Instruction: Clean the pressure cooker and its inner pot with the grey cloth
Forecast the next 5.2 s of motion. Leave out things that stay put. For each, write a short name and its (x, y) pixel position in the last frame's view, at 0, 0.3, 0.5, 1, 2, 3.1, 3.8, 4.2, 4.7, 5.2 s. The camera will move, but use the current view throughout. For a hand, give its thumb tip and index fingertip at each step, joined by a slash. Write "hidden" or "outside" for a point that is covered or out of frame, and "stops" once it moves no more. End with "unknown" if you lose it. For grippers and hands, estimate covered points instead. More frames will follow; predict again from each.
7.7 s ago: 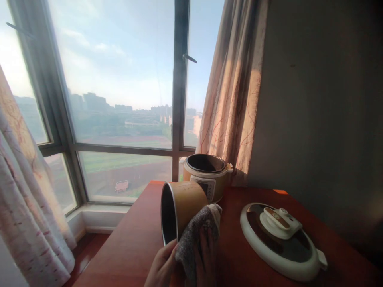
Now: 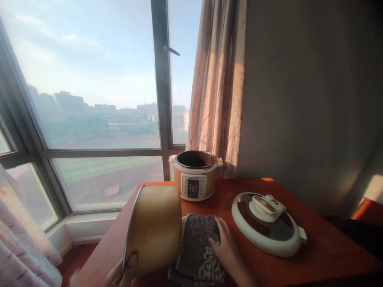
golden inner pot with dark interior: hidden hidden (169, 223) (200, 228) (200, 227) (196, 147) (197, 152) (196, 155) (196, 161) (197, 163)
grey patterned cloth: (197, 249) (198, 249) (201, 256) (195, 241) stops
right hand: (213, 238)/(215, 218) (214, 240)/(212, 226) (215, 239)/(215, 226) (238, 214)/(234, 210) (227, 212)/(225, 204) (218, 143)/(216, 138) (215, 151)/(215, 148) (214, 155)/(214, 153) (214, 162)/(213, 161) (215, 163)/(215, 163)

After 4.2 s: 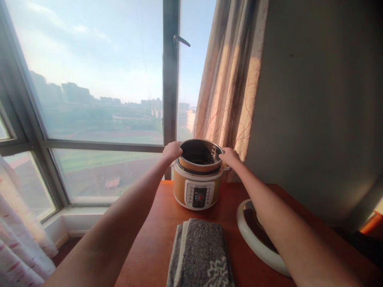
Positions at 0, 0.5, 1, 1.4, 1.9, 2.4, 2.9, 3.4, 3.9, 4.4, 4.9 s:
golden inner pot with dark interior: (201, 155) (200, 162) (201, 163) (202, 166) (202, 170) stops
gold and white pressure cooker body: (198, 187) (198, 187) (198, 187) (200, 196) (201, 202) stops
white and brown pressure cooker lid: (262, 238) (262, 238) (262, 238) (262, 238) (262, 238) (262, 238) (262, 238) (279, 235) (280, 235) (281, 232) (277, 186)
left hand: (180, 151)/(181, 151) (179, 158)/(180, 160) (180, 160)/(181, 162) (180, 162)/(181, 163) (181, 164)/(182, 164) (181, 164)/(182, 165) (183, 162)/(182, 165) (168, 166)/(171, 170) (173, 166)/(176, 166) (173, 167)/(175, 163) unknown
right hand: (221, 156)/(220, 154) (219, 164)/(219, 163) (220, 165)/(220, 165) (223, 168)/(222, 169) (227, 173)/(226, 175) (228, 174)/(226, 176) (238, 174)/(239, 169) (268, 205)/(273, 205) (262, 209)/(270, 209) (267, 205)/(270, 204) (268, 159)/(270, 157)

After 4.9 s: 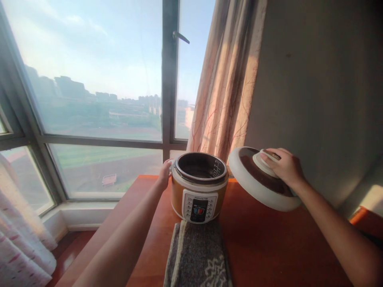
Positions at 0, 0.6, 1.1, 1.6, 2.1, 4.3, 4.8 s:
gold and white pressure cooker body: (198, 197) (197, 198) (197, 199) (197, 199) (197, 199) (247, 203) (257, 210)
white and brown pressure cooker lid: (265, 176) (204, 161) (197, 165) (198, 166) (198, 166) (247, 167) (260, 176)
right hand: (261, 154)/(263, 153) (202, 143)/(206, 143) (194, 150)/(199, 149) (192, 150)/(198, 150) (193, 151)/(198, 150) (285, 162)/(282, 165) unknown

